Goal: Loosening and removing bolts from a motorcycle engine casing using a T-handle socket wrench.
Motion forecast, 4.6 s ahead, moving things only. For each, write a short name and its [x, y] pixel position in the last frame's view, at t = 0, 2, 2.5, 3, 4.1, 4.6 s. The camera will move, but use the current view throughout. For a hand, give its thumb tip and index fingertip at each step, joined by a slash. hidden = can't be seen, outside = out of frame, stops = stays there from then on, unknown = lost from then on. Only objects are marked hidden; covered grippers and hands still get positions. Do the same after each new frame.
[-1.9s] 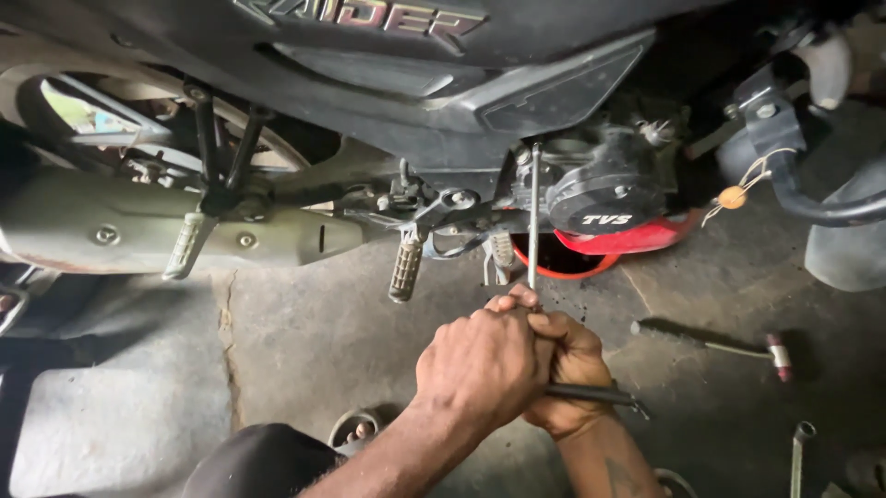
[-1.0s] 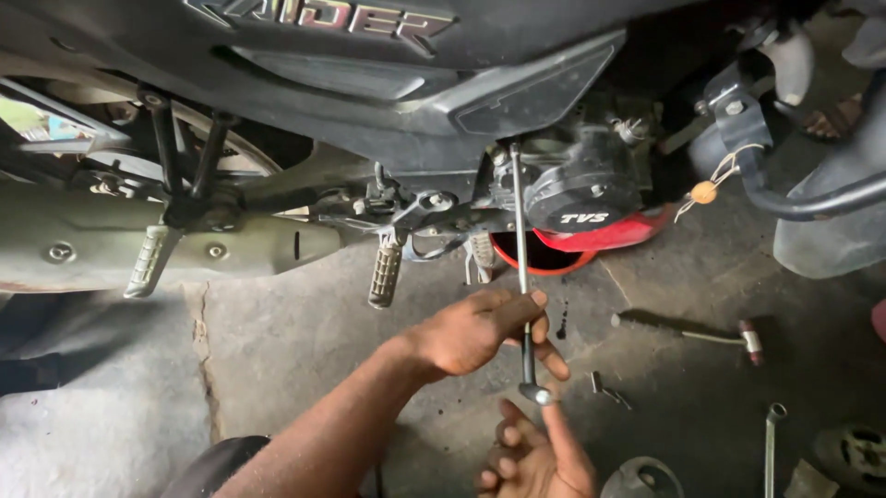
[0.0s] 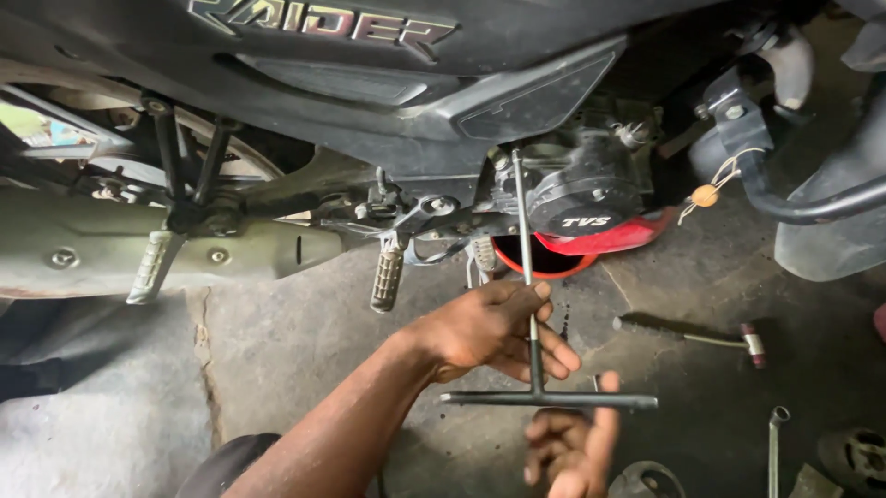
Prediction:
T-handle socket wrench: [529, 282] [534, 282] [537, 286] [543, 292] [510, 289] [503, 291]
left hand: [546, 281]/[545, 321] [540, 239]/[554, 277] [539, 237]/[562, 272] [543, 231]/[572, 268] [516, 233]/[528, 232] [520, 271]/[530, 266]

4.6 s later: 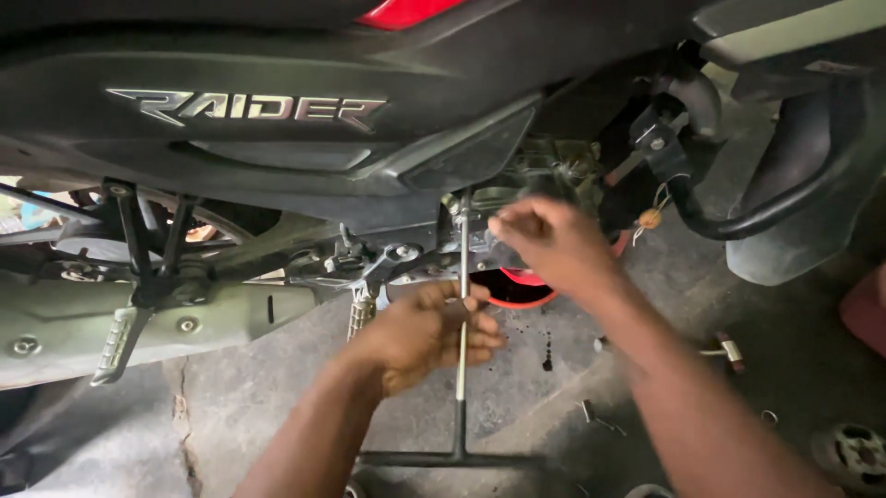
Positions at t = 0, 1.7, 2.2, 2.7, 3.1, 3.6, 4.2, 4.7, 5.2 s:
T-handle socket wrench: [462, 329] [450, 361] [437, 352] [436, 353] [431, 358] [437, 358] [431, 357] [429, 356] [451, 345]
left hand: [476, 308]/[487, 302] [456, 335]/[472, 335] [442, 326]/[456, 327] [440, 327]/[452, 325] [436, 325]/[449, 321] [441, 323]/[453, 319] [435, 319]/[449, 315] [429, 315]/[446, 307] [446, 303]/[461, 297]
right hand: [487, 228]/[502, 235] [603, 463]/[598, 464] unknown

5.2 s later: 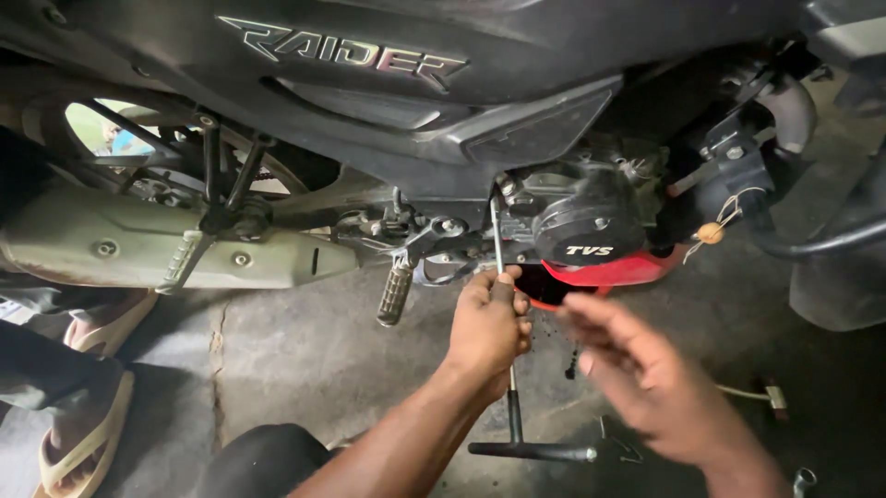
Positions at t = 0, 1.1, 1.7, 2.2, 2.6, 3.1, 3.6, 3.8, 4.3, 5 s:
right hand: [580, 367]/[567, 305] [604, 365]/[604, 301] [623, 355]/[626, 278] [621, 358]/[628, 287] [627, 356]/[631, 282] [614, 347]/[624, 276] stops

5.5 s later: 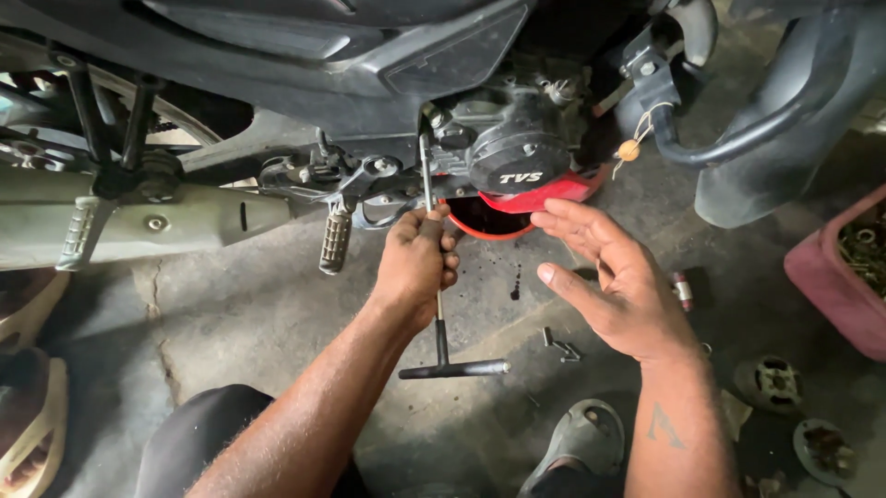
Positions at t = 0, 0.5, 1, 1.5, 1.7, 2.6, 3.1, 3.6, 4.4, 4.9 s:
T-handle socket wrench: [433, 253] [430, 253] [437, 259] [429, 261] [441, 262] [459, 299] [459, 271] [470, 283] [472, 284] [481, 282]
left hand: [441, 214]/[450, 214] [437, 212]/[444, 216] [444, 222]/[452, 228] [436, 229]/[442, 228] [441, 227]/[449, 225] [444, 253]/[450, 243] [392, 236]/[395, 230] [429, 212]/[436, 197] [441, 191]/[446, 189] [440, 186]/[442, 186]
right hand: [546, 281]/[551, 212] [536, 278]/[539, 210] [520, 300]/[521, 244] [437, 343]/[426, 316] [457, 325]/[446, 310] [475, 355]/[461, 338] [472, 315]/[459, 300] [489, 340]/[472, 324] [488, 341]/[473, 326] [493, 336]/[481, 321]

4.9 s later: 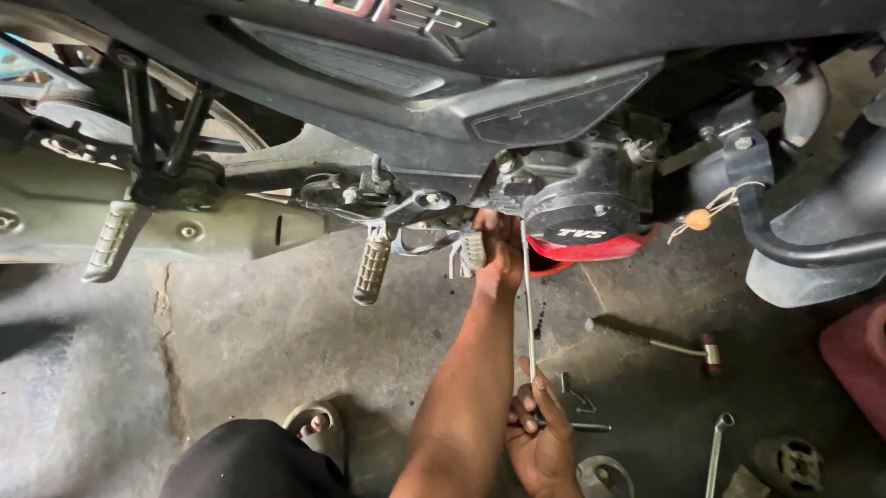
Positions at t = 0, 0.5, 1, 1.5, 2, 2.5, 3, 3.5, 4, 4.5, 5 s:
T-handle socket wrench: [529, 321] [517, 315] [514, 311] [496, 310] [494, 312] [489, 313] [486, 311] [485, 312] [481, 299] [480, 304] [480, 307]
left hand: [490, 210]/[492, 210] [487, 215]/[488, 213] [472, 220]/[476, 218] [460, 219]/[472, 215] [471, 221]/[477, 215] [476, 319]/[486, 307] [491, 357]/[489, 367] [494, 313]/[496, 325] [489, 294]/[501, 309] [493, 287]/[491, 288] [488, 292]/[491, 294]
right hand: [541, 383]/[524, 362] [534, 375]/[515, 355] [540, 369]/[522, 349] [511, 369]/[493, 352] [507, 370]/[490, 353] [494, 370]/[479, 354] [472, 377]/[484, 346] [473, 413]/[497, 341] [432, 441]/[465, 406] [519, 342]/[509, 340] [462, 365]/[455, 355]

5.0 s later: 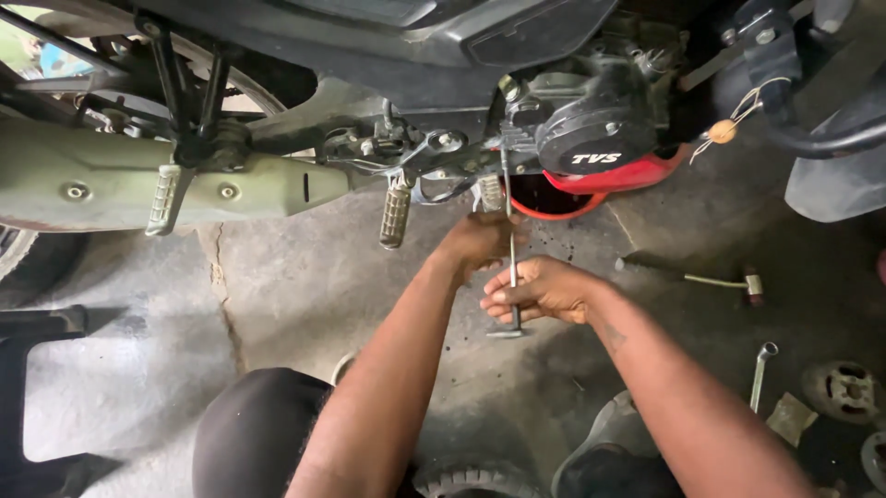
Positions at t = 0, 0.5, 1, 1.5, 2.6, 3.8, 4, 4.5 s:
T-handle socket wrench: [511, 242] [506, 240] [502, 240] [502, 242] [496, 259] [521, 250] [526, 241] [544, 262]
left hand: [518, 228]/[522, 232] [514, 232]/[515, 230] [509, 233]/[509, 234] [510, 232]/[515, 229] [503, 249]/[500, 253] [525, 233]/[526, 225] [530, 217]/[522, 215] [514, 146]/[523, 135]
right hand: [497, 295]/[489, 291] [501, 301]/[490, 292] [499, 297]/[491, 288] [496, 305]/[495, 301] [502, 149]/[494, 148] [556, 312]/[551, 299] [554, 331]/[538, 282] [550, 318]/[538, 298]

